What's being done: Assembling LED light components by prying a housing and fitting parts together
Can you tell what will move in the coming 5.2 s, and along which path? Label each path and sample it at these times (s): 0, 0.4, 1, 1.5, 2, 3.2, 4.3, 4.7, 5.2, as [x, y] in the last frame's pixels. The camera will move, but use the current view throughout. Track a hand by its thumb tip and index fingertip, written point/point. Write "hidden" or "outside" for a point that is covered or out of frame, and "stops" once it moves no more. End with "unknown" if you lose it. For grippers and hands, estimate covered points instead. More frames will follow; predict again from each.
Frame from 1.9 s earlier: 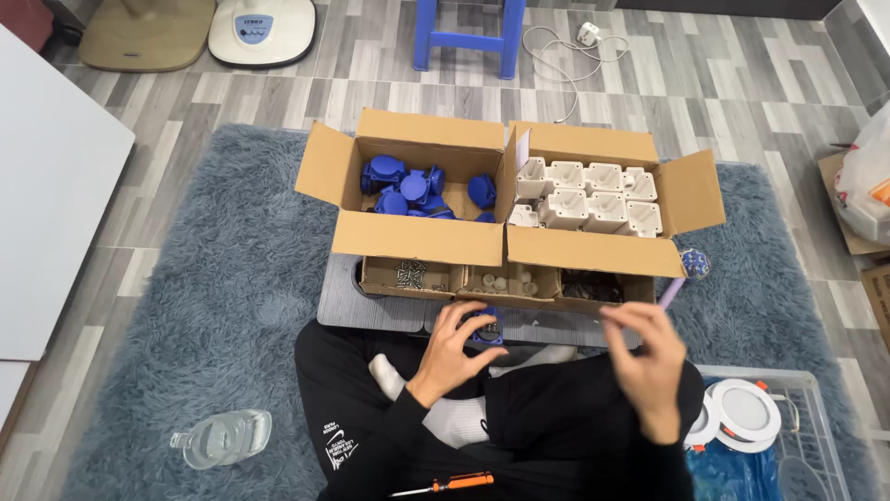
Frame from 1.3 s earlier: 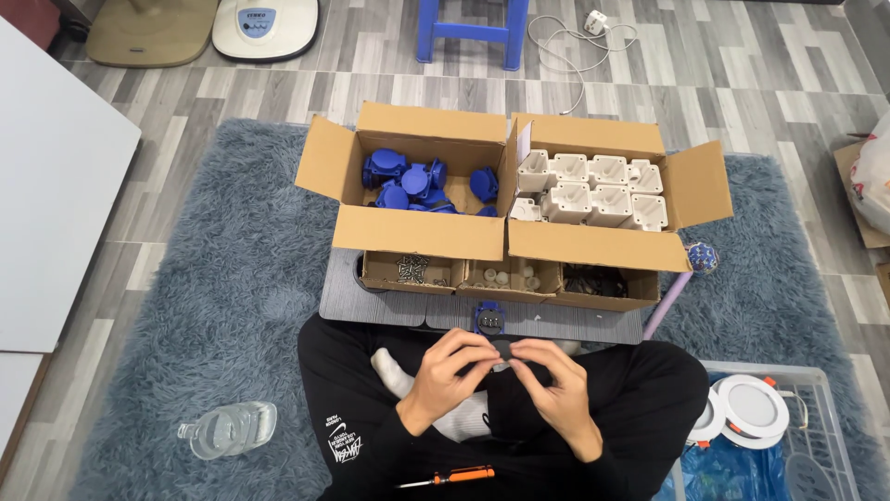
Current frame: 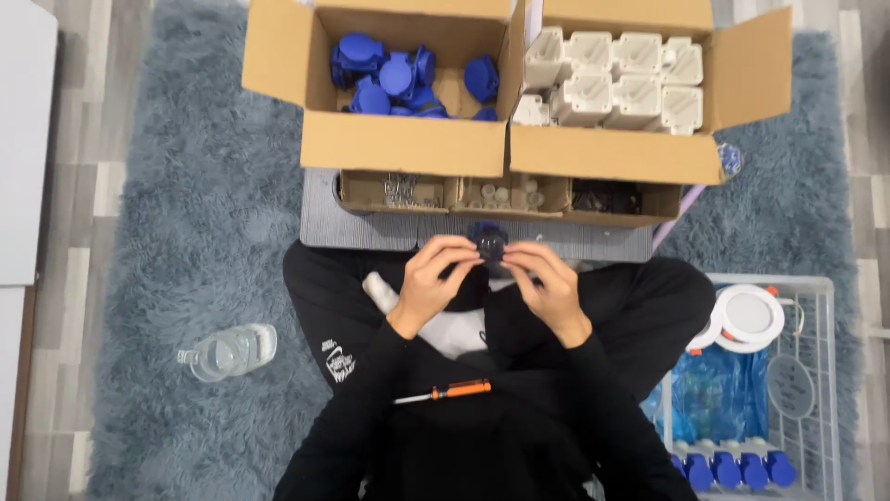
blue socket cover with black terminal core: [489, 239] [487, 245] [486, 248] [486, 247] [484, 246] [484, 247] [489, 268] stops
black rubber gasket: [491, 250] [487, 250] [487, 251] [486, 249] [484, 249] [484, 250] [489, 268] [491, 268] [491, 276]
left hand: [475, 257]/[477, 258] [475, 256]/[477, 256] [476, 261]/[476, 261] [475, 263]/[473, 265] [485, 267]/[471, 247] [487, 267]/[470, 238] [491, 285]/[482, 252] [492, 288]/[482, 251] [495, 292]/[479, 251]

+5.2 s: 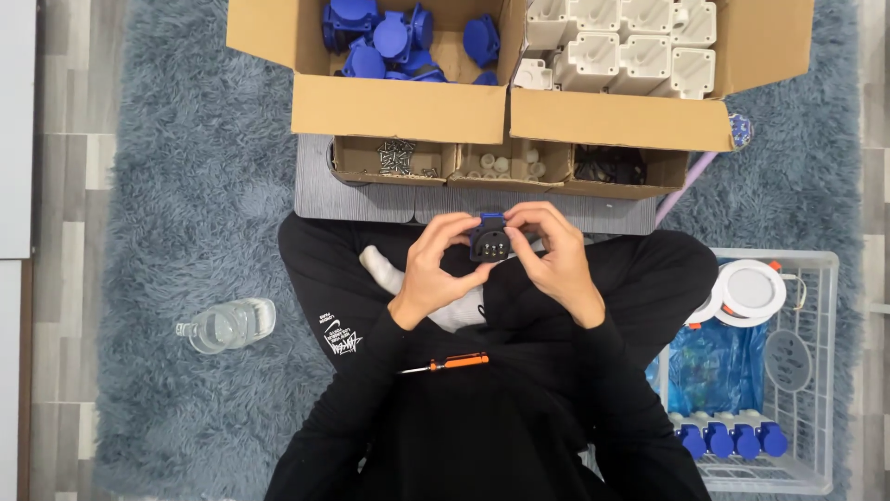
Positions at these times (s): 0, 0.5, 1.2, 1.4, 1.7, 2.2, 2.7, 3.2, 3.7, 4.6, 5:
blue socket cover with black terminal core: [489, 241] [483, 244] [436, 248] [438, 244] [441, 245] [441, 242] [438, 243] [495, 282] [486, 279] [427, 274] [427, 277]
black rubber gasket: [489, 244] [483, 245] [436, 250] [438, 245] [441, 246] [441, 243] [441, 243] hidden hidden hidden hidden
white plastic housing: [547, 19] [547, 19] [547, 19] outside outside [610, 108] [502, 258] [503, 287] [492, 282] [447, 266] [447, 272]
left hand: [493, 260]/[477, 218] [488, 270]/[471, 227] [414, 236]/[420, 246] [415, 229]/[419, 242] [421, 236]/[420, 244] [422, 239]/[423, 241] [441, 270]/[423, 234] [499, 310]/[507, 283] [498, 300]/[490, 251] [446, 273]/[442, 235] [445, 277]/[445, 252]
right hand: [508, 230]/[508, 225] [502, 233]/[502, 230] [554, 69]/[552, 65] [554, 28]/outside [550, 26]/outside [601, 130]/[615, 96] [504, 287]/[510, 247] [500, 304]/[502, 256] [494, 303]/[496, 258] [488, 158]/[492, 152] [486, 140]/[504, 160]

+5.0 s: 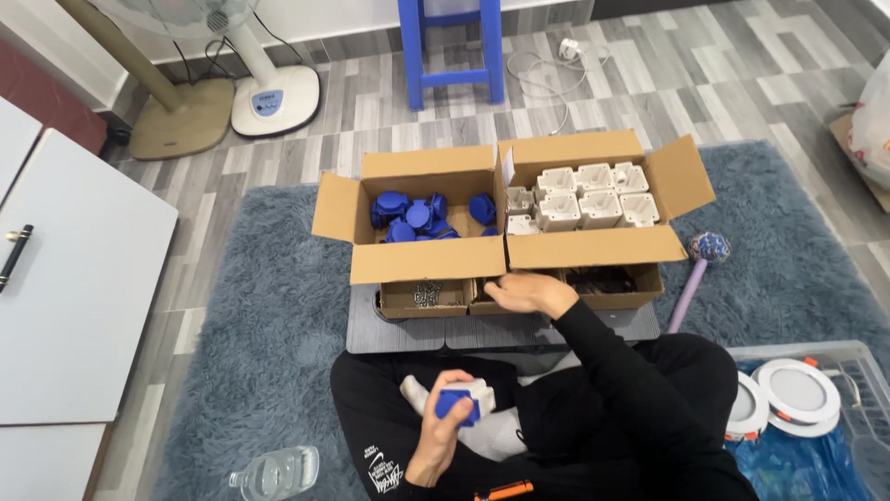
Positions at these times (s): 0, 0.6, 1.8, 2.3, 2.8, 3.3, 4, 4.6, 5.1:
blue socket cover with black terminal core: [456, 406] [450, 404] [459, 395] [464, 395] [493, 401] [513, 418] [481, 352] [492, 338] [492, 337]
white plastic housing: [473, 398] [469, 394] [471, 384] [474, 382] [489, 379] [517, 395] [483, 356] [491, 344] [491, 343]
orange-handled screwdriver: [495, 493] [495, 493] [495, 493] [495, 493] [495, 493] [495, 493] [491, 497] [488, 500] [543, 425]
left hand: [471, 404]/[470, 381] [463, 400]/[464, 375] [478, 398]/[468, 366] [489, 403]/[472, 365] [523, 404]/[492, 365] [531, 420]/[533, 391] [501, 371]/[481, 331] [511, 356]/[490, 323] [511, 355]/[487, 324]
right hand: [493, 287]/[511, 301] [515, 293]/[510, 285] [498, 403]/[493, 389] [501, 398]/[496, 388] [512, 373]/[508, 387] [519, 361]/[508, 391] outside outside/[480, 492] [561, 422]/[560, 390]

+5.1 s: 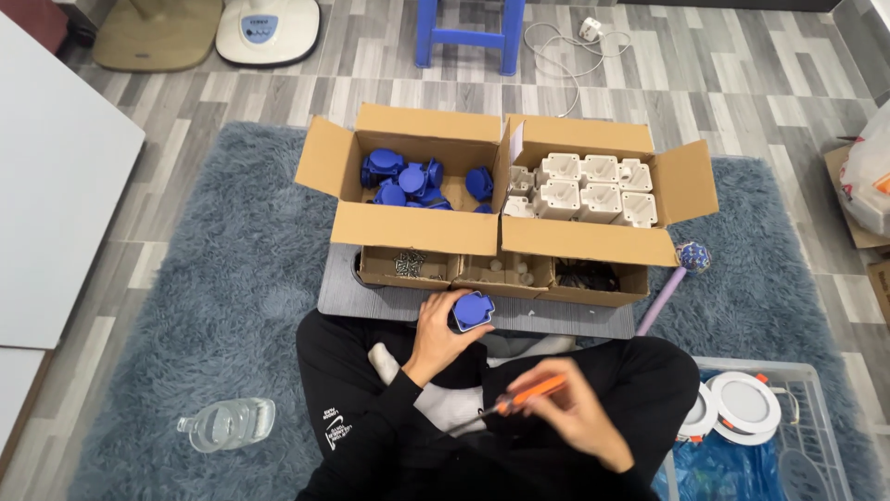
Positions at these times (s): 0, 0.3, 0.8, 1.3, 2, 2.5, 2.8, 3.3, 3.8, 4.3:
orange-handled screwdriver: [512, 401] [565, 333] [467, 275] [473, 260] [485, 263] [509, 267] [521, 269] [533, 269] [540, 273] [546, 281]
small metal screw: hidden hidden hidden hidden hidden hidden [422, 266] [428, 265] [435, 268] [436, 277]
left hand: [489, 329]/[470, 295] [490, 338]/[472, 297] [491, 338]/[458, 295] outside/[460, 483] [463, 482]/[473, 474] [422, 319]/[413, 299] [431, 272]/[427, 249] [428, 269]/[435, 260] [429, 271]/[440, 261] [432, 277]/[439, 274]
right hand: [531, 401]/[534, 370] [601, 342]/[632, 321] [476, 284]/[487, 274] [479, 273]/[485, 253] [492, 280]/[508, 259] [530, 284]/[554, 261] [554, 275]/[574, 258] [566, 272]/[585, 255] [572, 278]/[595, 260] [582, 286]/[605, 266]

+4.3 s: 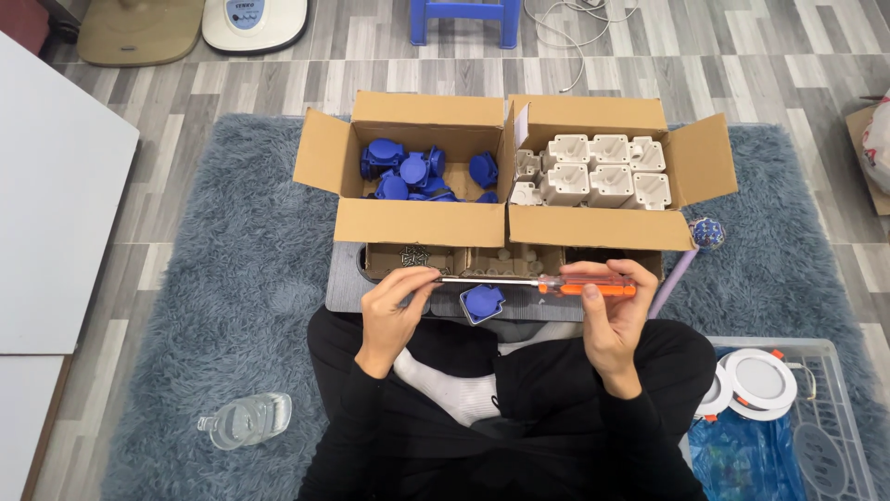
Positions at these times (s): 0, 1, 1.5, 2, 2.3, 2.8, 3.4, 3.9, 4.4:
orange-handled screwdriver: [552, 284] [557, 286] [558, 275] [536, 283] [532, 281] [526, 286] [526, 285] [529, 284] [520, 280]
small metal screw: [438, 280] [457, 300] [494, 299] [494, 303] hidden hidden hidden hidden hidden
left hand: [434, 278]/[441, 276] [455, 301]/[461, 301] [494, 328]/[486, 291] [493, 321]/[488, 296] stops
right hand: [590, 284]/[613, 262] [585, 287]/[621, 243] [571, 276]/[597, 233] [552, 290]/[547, 232] [524, 283]/[530, 241] [537, 294]/[520, 241] [548, 292]/[517, 236] [502, 281]/[510, 242] [523, 290]/[506, 247]

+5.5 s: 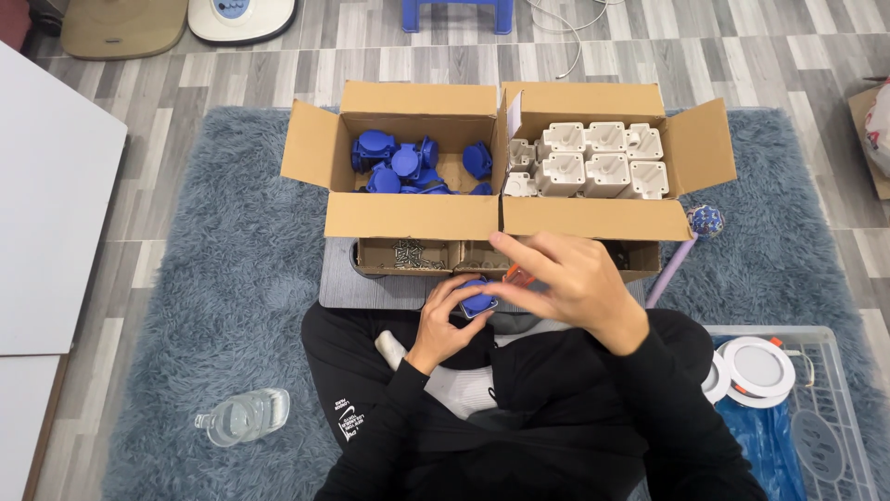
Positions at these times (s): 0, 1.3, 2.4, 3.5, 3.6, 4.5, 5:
orange-handled screwdriver: [513, 276] [508, 278] [530, 257] [486, 256] [505, 249] [540, 247] [547, 251]
left hand: [491, 311]/[485, 288] [491, 311]/[484, 288] [493, 309]/[485, 286] [478, 311]/[472, 289] [452, 289]/[441, 267] [423, 258]/[428, 246] [418, 267]/[427, 254]
right hand: [491, 280]/[489, 235] [490, 275]/[482, 240] [543, 261]/[579, 223] [495, 261]/[509, 239] [521, 252]/[543, 233] [580, 242]/[604, 227] [589, 246]/[613, 230]

